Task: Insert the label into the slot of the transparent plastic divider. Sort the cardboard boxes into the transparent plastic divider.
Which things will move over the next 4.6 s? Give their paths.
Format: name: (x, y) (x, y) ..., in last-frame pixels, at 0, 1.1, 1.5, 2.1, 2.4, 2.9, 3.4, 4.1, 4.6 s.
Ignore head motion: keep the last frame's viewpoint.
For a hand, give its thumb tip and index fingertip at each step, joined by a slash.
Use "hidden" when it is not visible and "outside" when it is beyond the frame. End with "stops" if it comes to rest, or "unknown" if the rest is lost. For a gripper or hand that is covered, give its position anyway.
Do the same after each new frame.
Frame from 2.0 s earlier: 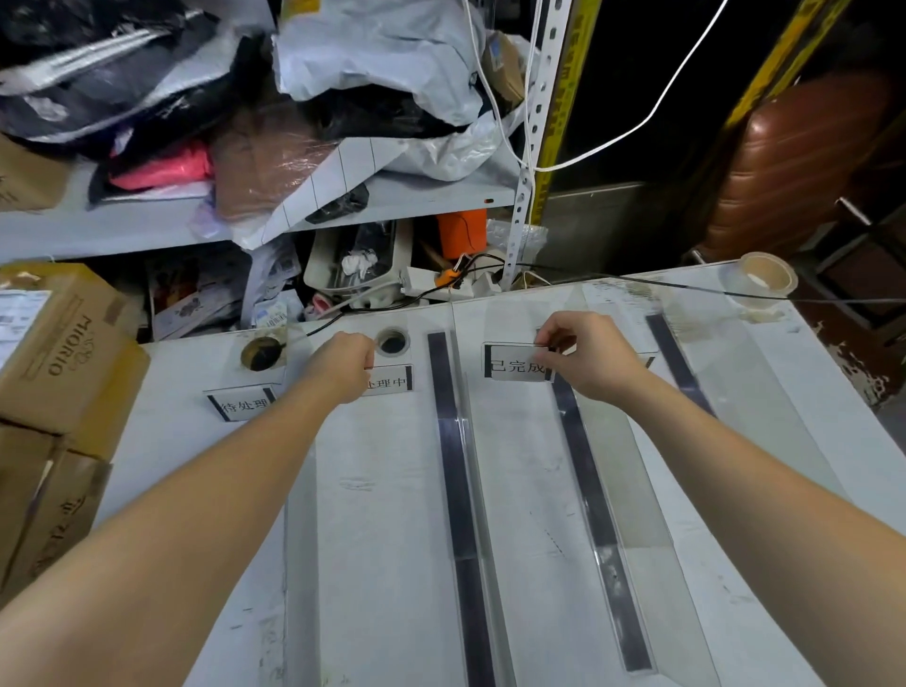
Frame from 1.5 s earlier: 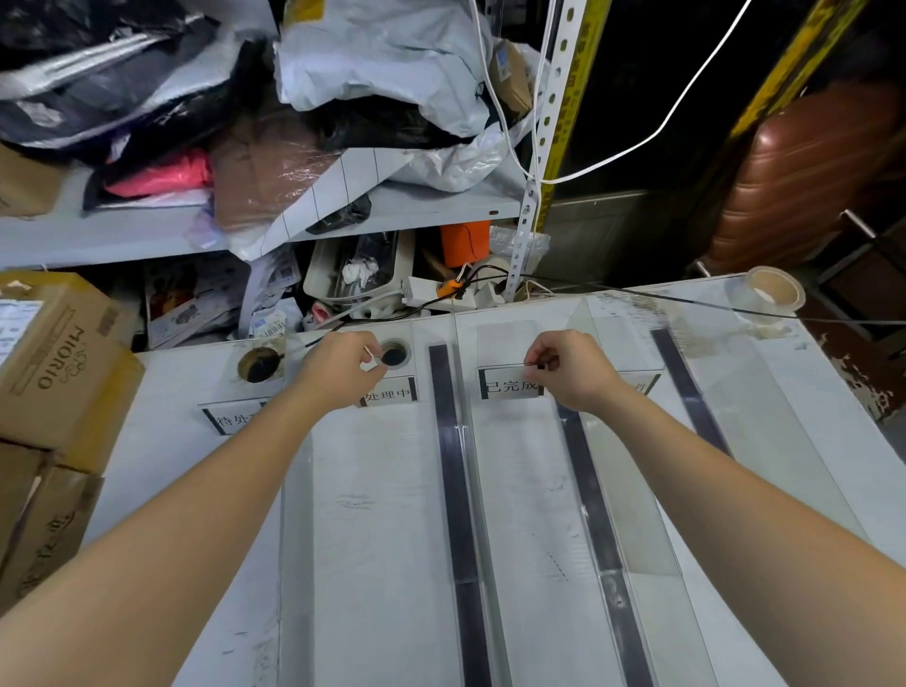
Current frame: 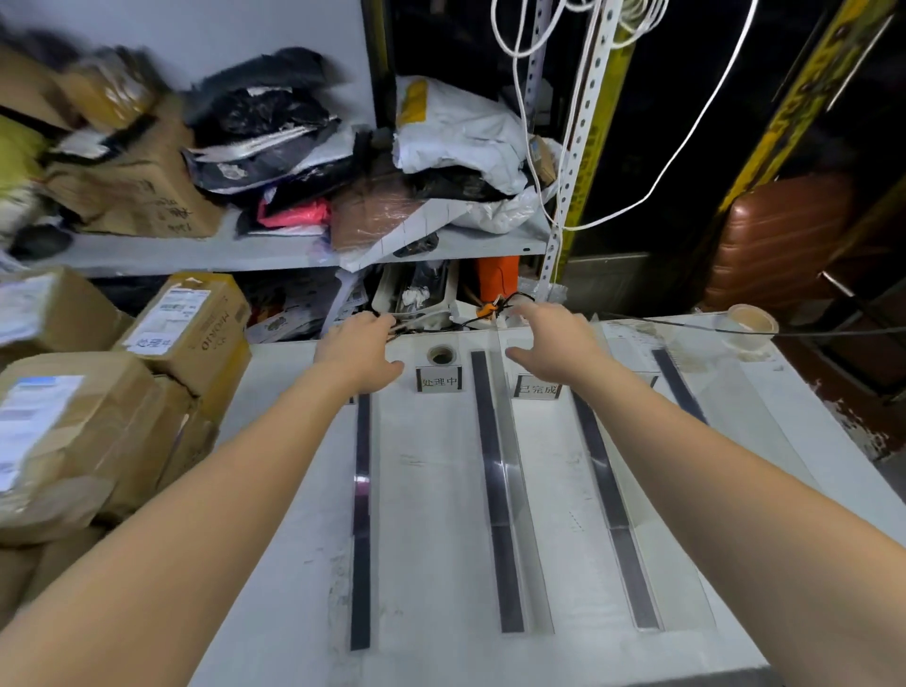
squat cardboard box with 已完成 label and handwritten numbers: (50, 314) (50, 314) (50, 314) outside outside outside outside (150, 304) (530, 328)
left hand: (402, 363)/(392, 326) (13, 425)/outside outside outside outside outside outside (121, 332)/(71, 215) (499, 337)/(477, 260)
right hand: (506, 349)/(510, 311) (132, 404)/(148, 349) outside outside outside outside outside (206, 335)/(247, 275) (570, 338)/(600, 298)

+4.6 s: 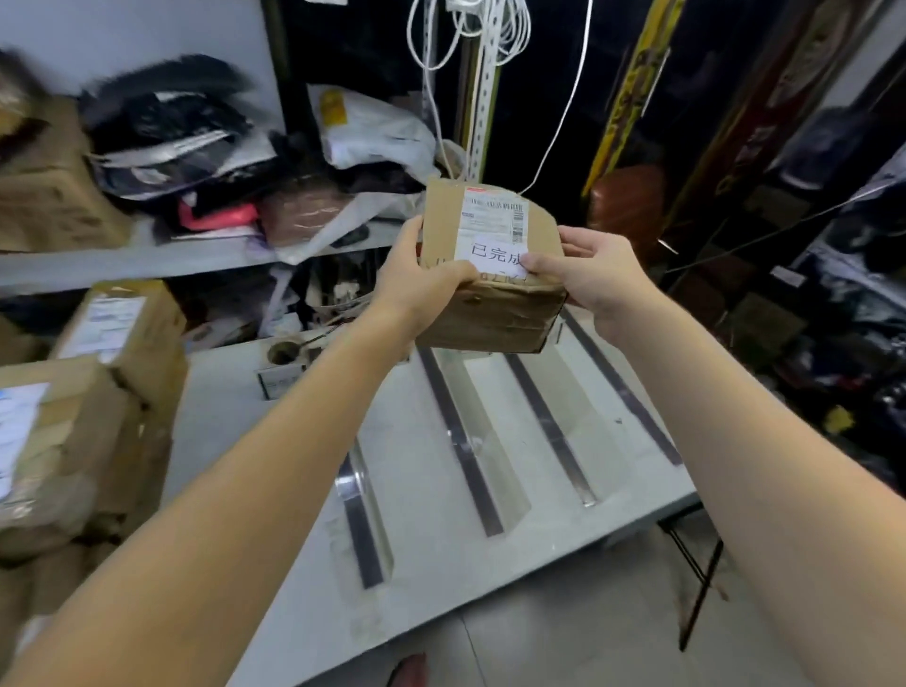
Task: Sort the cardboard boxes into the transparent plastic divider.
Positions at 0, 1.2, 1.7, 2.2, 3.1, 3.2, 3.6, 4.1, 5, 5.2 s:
squat cardboard box with 已完成 label and handwritten numbers: (490, 263) (517, 347) (510, 360) (509, 366) (510, 374) stops
taped cardboard box with blue-marked 异常件 label: (57, 442) (57, 442) (57, 442) (57, 442) (57, 442) (57, 442) (57, 442) (45, 441) (64, 406) (109, 365)
left hand: (474, 269)/(443, 219) (532, 361)/(503, 327) (525, 380)/(496, 349) (526, 380)/(497, 365) (328, 328)/(261, 290) (281, 360)/(208, 319) (13, 471)/outside outside outside outside
right hand: (521, 264)/(532, 237) (544, 342)/(541, 322) (536, 361)/(535, 337) (540, 364)/(536, 352) (402, 317)/(388, 269) (362, 337)/(345, 289) (175, 423)/(166, 356) (16, 441)/(43, 395) (8, 407)/outside (43, 369)/(22, 332)

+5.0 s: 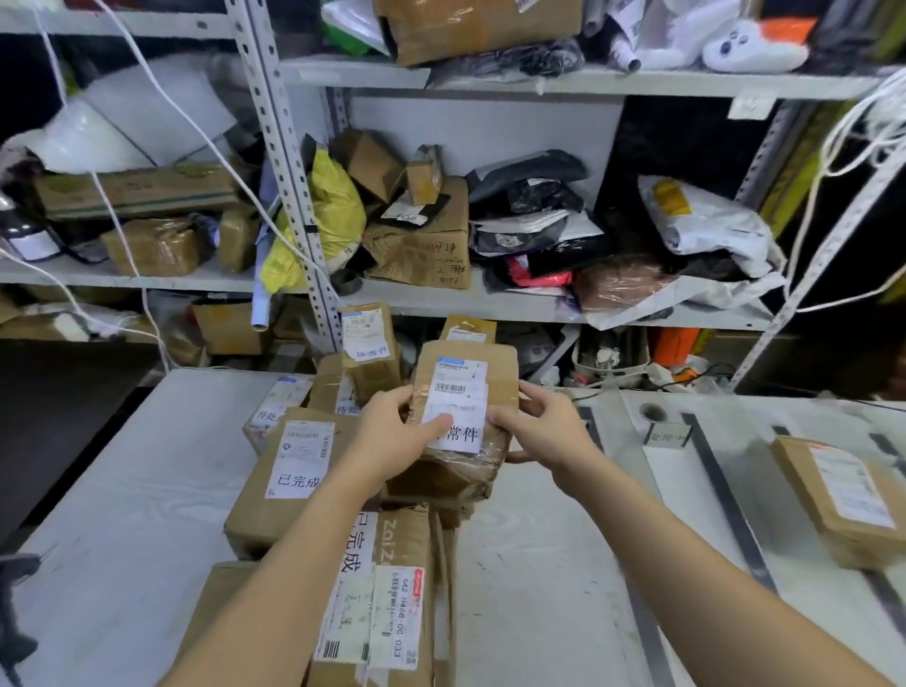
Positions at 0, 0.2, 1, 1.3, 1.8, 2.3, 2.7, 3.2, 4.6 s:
taped cardboard box with blue-marked 异常件 label: (460, 414) (509, 393) outside outside outside outside outside outside outside
left hand: (452, 417)/(442, 391) (507, 398)/(490, 370) outside outside outside outside outside outside (712, 491)/(649, 428)
right hand: (491, 416)/(487, 386) (543, 399)/(538, 368) outside outside outside outside outside outside (783, 479)/(745, 412)

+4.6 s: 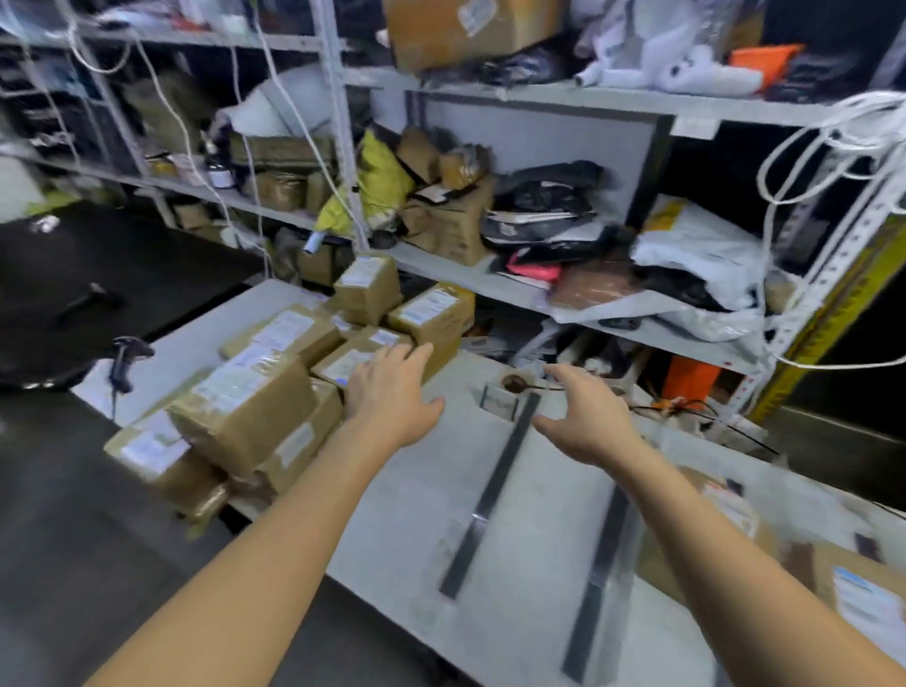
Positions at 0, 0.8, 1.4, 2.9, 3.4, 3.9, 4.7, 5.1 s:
long taped cardboard box with sideways 已完成 label: (243, 407) (232, 388) (219, 390) (669, 559) (734, 660) (712, 666) (694, 648) (694, 648)
left hand: (446, 389)/(428, 335) (264, 353)/(259, 334) (247, 381)/(263, 359) (680, 540)/(671, 494) (739, 657)/(748, 615) (716, 676)/(704, 621) (675, 551)/(631, 492) (458, 432)/(446, 386)
right hand: (532, 419)/(542, 368) (298, 359)/(324, 332) (242, 381)/(269, 372) (699, 560)/(717, 535) (776, 678)/(787, 649) outside/(741, 655) (700, 572)/(720, 531) (521, 469)/(535, 420)

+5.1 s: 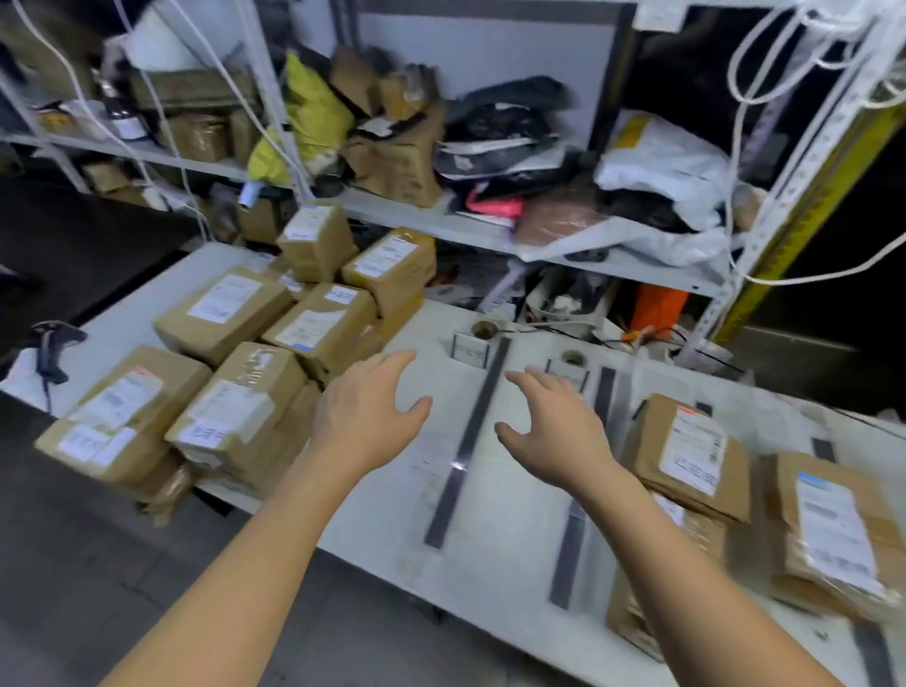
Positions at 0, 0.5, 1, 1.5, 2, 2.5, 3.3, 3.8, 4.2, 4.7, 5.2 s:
larger plain cardboard box with 已完成 label: (224, 312) (224, 312) (232, 313) (253, 328) (232, 281) (279, 241) (669, 376) (739, 409) (702, 421) stops
left hand: (419, 386)/(402, 338) (183, 335)/(178, 301) (171, 297)/(171, 267) (210, 312)/(208, 296) (177, 258)/(185, 245) (200, 206)/(226, 198) (634, 354)/(642, 326) (733, 392)/(722, 362) (710, 418)/(688, 382) (665, 338)/(628, 290) (418, 315)/(391, 271)
right hand: (491, 417)/(501, 365) (281, 348)/(300, 309) (236, 305)/(259, 281) (205, 310)/(245, 316) (179, 260)/(211, 260) (219, 228)/(265, 213) (670, 377)/(718, 349) (761, 408)/(799, 385) (740, 435)/(762, 408) (696, 358)/(704, 321) (488, 328)/(494, 288)

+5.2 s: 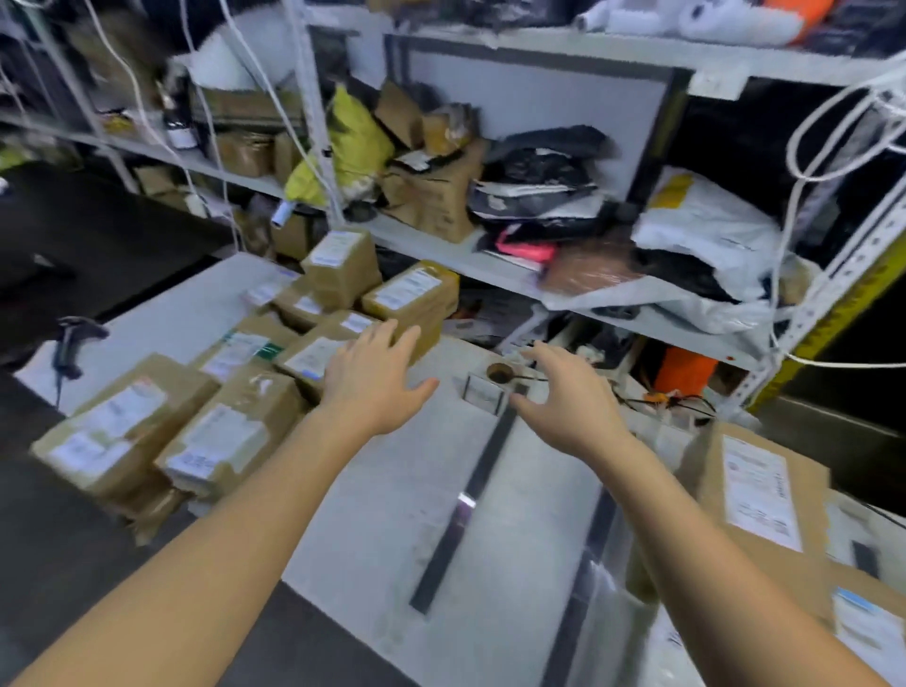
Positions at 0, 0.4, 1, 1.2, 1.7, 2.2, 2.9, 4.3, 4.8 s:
flat cardboard box with 处理中 sticker and torn label: (326, 351) (326, 351) (326, 351) (330, 351) (339, 346) (350, 333) (525, 433) (563, 483) (557, 480)
left hand: (430, 367)/(408, 316) (245, 336)/(238, 290) (228, 315)/(230, 280) (272, 328)/(274, 302) (316, 345)/(325, 326) (335, 328)/(343, 309) (506, 435)/(514, 408) (546, 501)/(550, 463) (493, 374)/(482, 333)
right hand: (503, 390)/(514, 346) (333, 354)/(357, 318) (316, 318)/(336, 295) (338, 332)/(367, 313) (336, 343)/(374, 342) (360, 337)/(406, 345) (544, 440)/(591, 439) (564, 495)/(587, 484) (541, 388)/(573, 363)

